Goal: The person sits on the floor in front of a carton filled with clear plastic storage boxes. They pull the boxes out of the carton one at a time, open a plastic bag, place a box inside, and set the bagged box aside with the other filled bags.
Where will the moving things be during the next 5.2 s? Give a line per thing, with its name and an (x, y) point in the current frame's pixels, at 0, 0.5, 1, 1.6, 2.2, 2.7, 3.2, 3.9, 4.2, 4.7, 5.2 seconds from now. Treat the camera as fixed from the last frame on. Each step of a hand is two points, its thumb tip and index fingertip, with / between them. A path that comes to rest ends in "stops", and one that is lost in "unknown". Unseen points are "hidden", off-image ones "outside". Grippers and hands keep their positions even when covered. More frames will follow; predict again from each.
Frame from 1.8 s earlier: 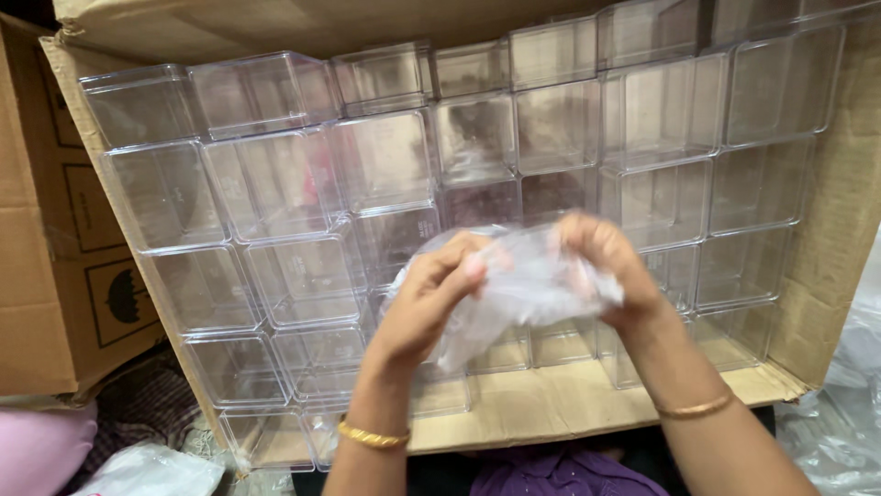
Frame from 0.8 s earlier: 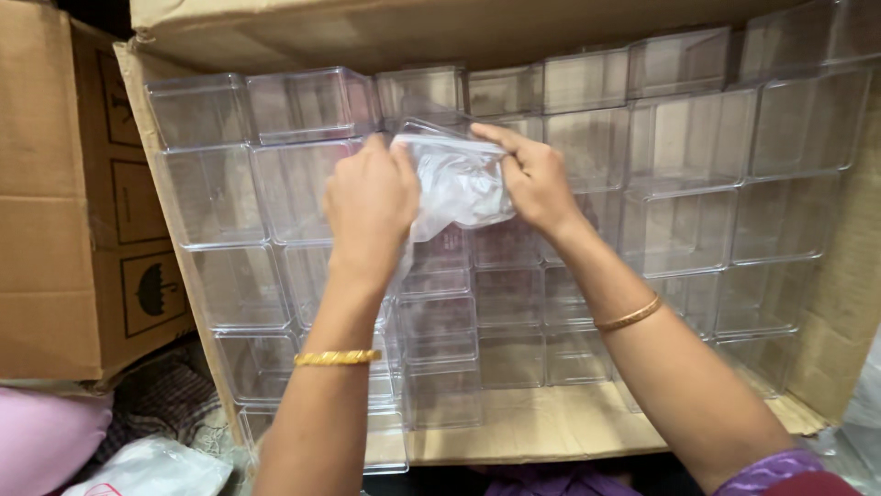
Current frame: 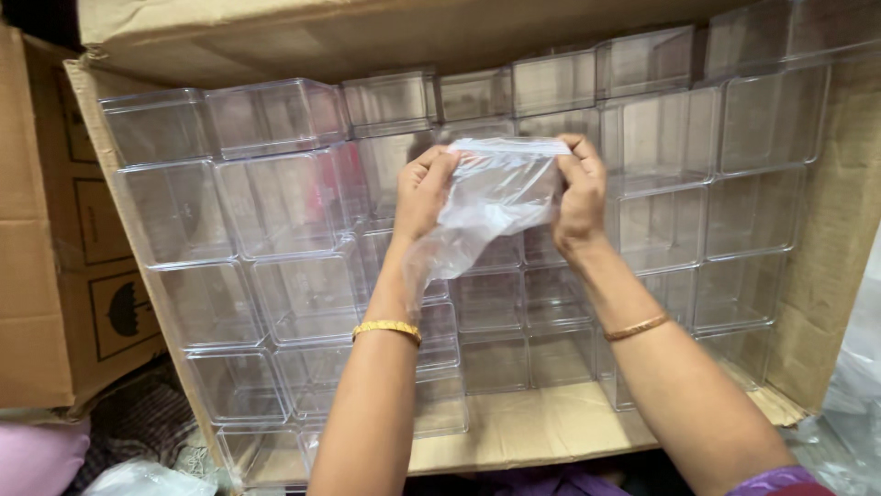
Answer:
thin translucent plastic bag: (493, 197) (512, 208) (624, 286) outside hidden hidden hidden hidden hidden hidden hidden
clear plastic box: (504, 182) (515, 199) (623, 332) hidden hidden hidden hidden hidden hidden hidden hidden
pile of bagged boxes: (851, 400) (851, 400) (851, 400) (851, 400) (851, 400) (851, 400) (851, 400) outside outside outside outside
left hand: (454, 156)/(470, 161) (457, 142)/(456, 163) (493, 206)/(474, 194) (452, 237)/(444, 225) (456, 236)/(448, 225) (452, 238)/(445, 226) (456, 239)/(448, 227) (536, 233)/(524, 189) outside (805, 406)/(861, 371) (842, 348)/(832, 314)
right hand: (562, 150)/(552, 144) (553, 142)/(521, 149) (762, 198)/(687, 204) outside outside outside (823, 299)/(835, 252) outside/(858, 488) outside outside/(880, 448) (832, 438)/(860, 383)

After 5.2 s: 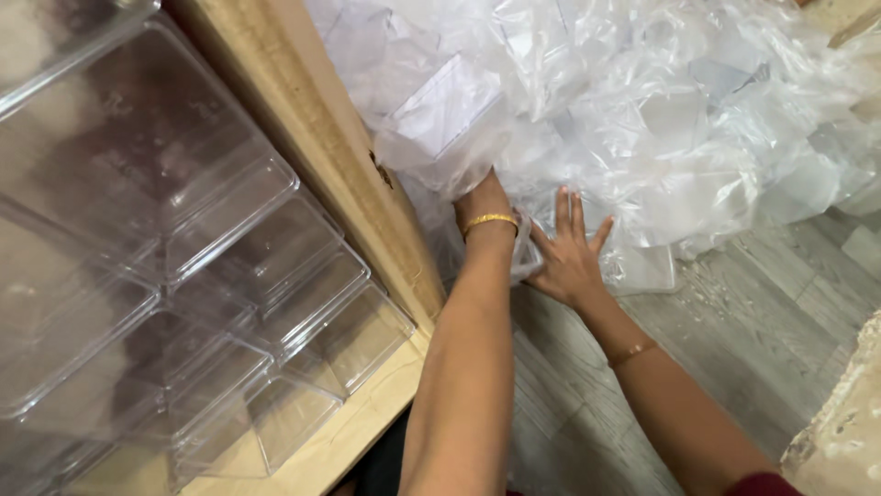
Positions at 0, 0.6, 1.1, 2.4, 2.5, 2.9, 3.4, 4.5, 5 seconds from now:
pile of bagged boxes: (606, 117) (596, 66) (424, 437) stops
left hand: (500, 187)/(485, 151) (521, 214)/(510, 191) outside outside outside outside outside outside outside
right hand: (519, 277)/(523, 214) (501, 213)/(515, 153) (499, 231)/(566, 180) (162, 493)/(66, 477) (165, 489)/(68, 474) (174, 477)/(79, 464) (180, 467)/(93, 455) (188, 465)/(98, 459) (170, 474)/(93, 465)

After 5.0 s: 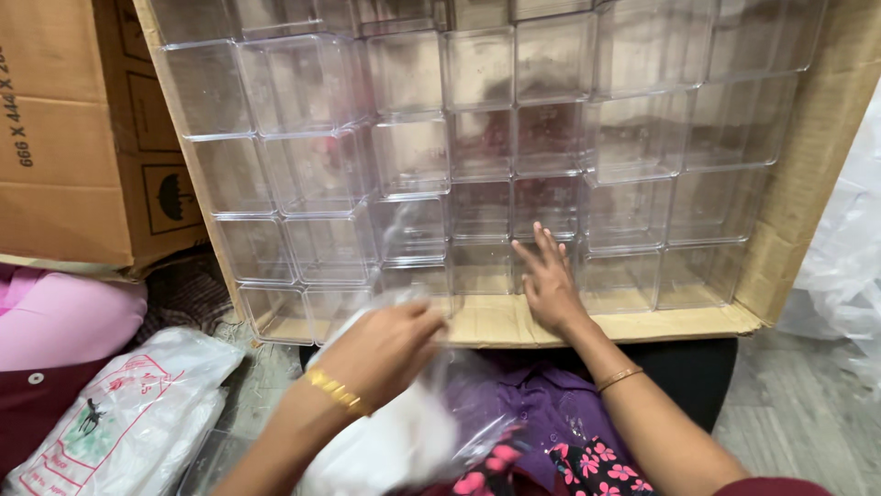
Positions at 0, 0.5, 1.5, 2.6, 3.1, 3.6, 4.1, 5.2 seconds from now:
clear pack of plastic bags: (399, 427) (406, 390) (364, 399) (403, 384) (414, 371) (423, 366) (351, 397) (340, 346)
thin translucent plastic bag: hidden hidden hidden hidden hidden hidden (552, 110) (433, 235)
left hand: (431, 350)/(434, 332) (417, 288)/(423, 269) (437, 233)/(431, 189) (441, 231)/(435, 187) (480, 257)/(491, 243) (464, 338)/(483, 289) (382, 391)/(403, 347) (428, 201)/(442, 202)
right hand: (527, 276)/(515, 241) (515, 291)/(501, 285) (429, 389)/(433, 384) (481, 317)/(478, 319) (499, 286)/(494, 287) (490, 306)/(490, 305) (613, 88)/(616, 78) (470, 184)/(470, 185)

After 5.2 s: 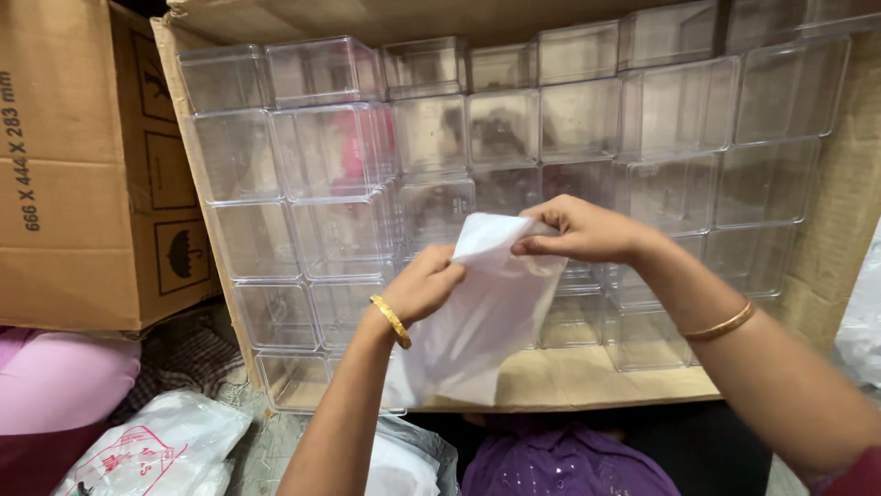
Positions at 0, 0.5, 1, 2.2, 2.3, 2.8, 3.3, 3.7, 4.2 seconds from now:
thin translucent plastic bag: (475, 303) (514, 296) (531, 284) (804, 124) (800, 118) (602, 354) (485, 386) (406, 398) (496, 424)
thin translucent plastic bag: hidden hidden hidden (568, 176) (574, 167) (502, 425) (421, 419) (326, 362) (399, 356)
clear plastic box: (837, 14) (837, 14) (837, 14) (842, 20) (859, 8) (565, 286) (537, 341) (541, 344) (557, 357)
left hand: (468, 268)/(480, 267) (487, 208)/(491, 204) (522, 176)/(515, 180) (762, 15)/(752, 25) (768, 16)/(752, 22) (533, 307)/(516, 309) (480, 322)/(485, 307) (449, 333)/(448, 293) (521, 320)/(525, 332)
right hand: (517, 254)/(512, 251) (522, 220)/(521, 232) (580, 187)/(567, 185) outside outside (611, 293)/(609, 266) (585, 344)/(585, 302) (539, 358)/(554, 293) (556, 332)/(547, 312)

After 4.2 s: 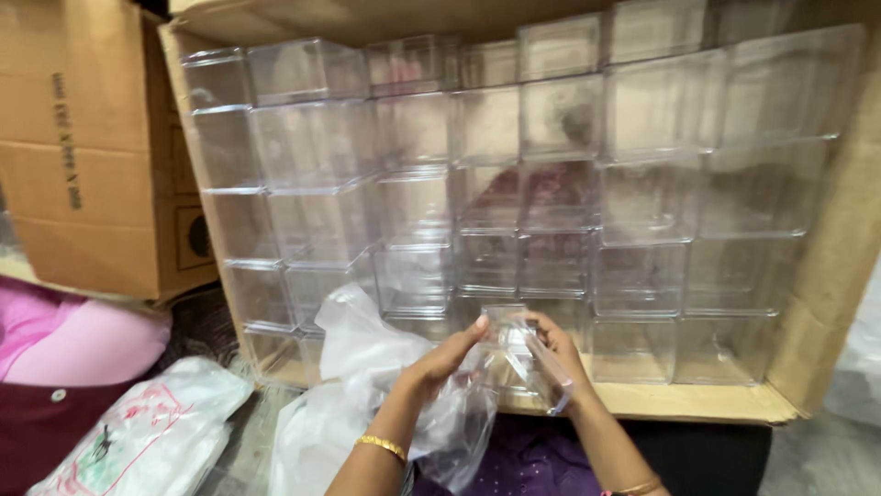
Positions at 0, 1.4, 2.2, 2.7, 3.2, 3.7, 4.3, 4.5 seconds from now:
thin translucent plastic bag: (447, 420) (451, 424) (448, 430) (452, 434) (439, 402) (455, 382) (433, 387) (439, 382)
thin translucent plastic bag: (361, 344) (385, 352) (385, 356) (389, 351) (373, 342) (364, 328) (363, 341) (358, 334)
clear plastic box: (520, 361) (482, 348) (474, 341) (472, 344) (458, 327) (458, 305) stops
left hand: (480, 320)/(494, 333) (464, 320)/(501, 347) (469, 327)/(490, 349) (473, 336)/(494, 352) (476, 338)/(469, 332) (473, 316)/(471, 316) (456, 335)/(451, 352) (443, 317)/(443, 335)
right hand: (523, 336)/(517, 315) (500, 395)/(493, 301) (495, 398)/(493, 295) (492, 402)/(494, 300) (494, 367)/(488, 316) (509, 356)/(508, 362) (521, 341)/(510, 325) (503, 381)/(495, 383)

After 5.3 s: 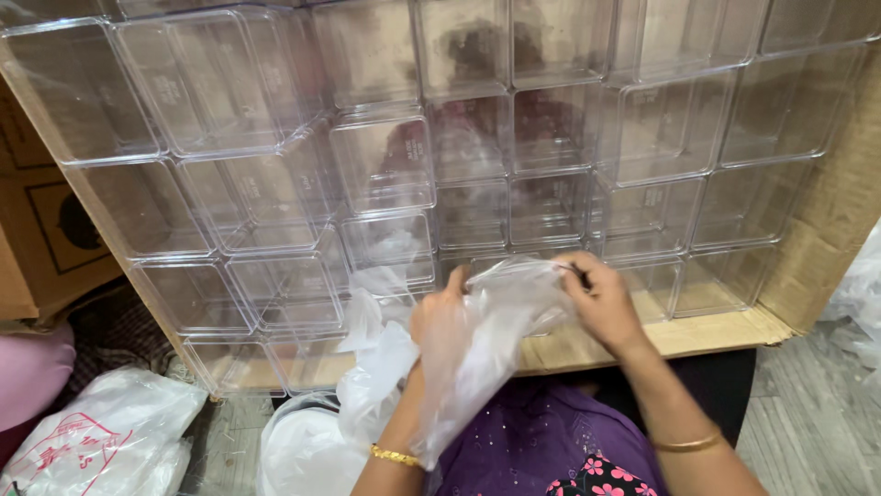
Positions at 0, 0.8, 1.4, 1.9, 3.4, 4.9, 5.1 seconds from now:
thin translucent plastic bag: (489, 331) (429, 200) (870, 197) hidden hidden hidden hidden
thin translucent plastic bag: (374, 361) (409, 322) (484, 323) (492, 330) (515, 312) (506, 196) (503, 306)
clear plastic box: (516, 289) (447, 196) (865, 228) hidden hidden hidden hidden
clear plastic box: hidden hidden hidden hidden hidden (510, 144) (505, 341)
left hand: (480, 296)/(473, 279) (394, 161)/(397, 167) (542, 229)/(539, 206) (557, 222)/(562, 219) (485, 212)/(498, 225) (445, 102)/(444, 129) (537, 130)/(534, 139)
right hand: (569, 279)/(556, 264) (461, 157)/(446, 152) outside outside (551, 195)/(538, 203) (547, 125)/(519, 121) (595, 201)/(529, 217)

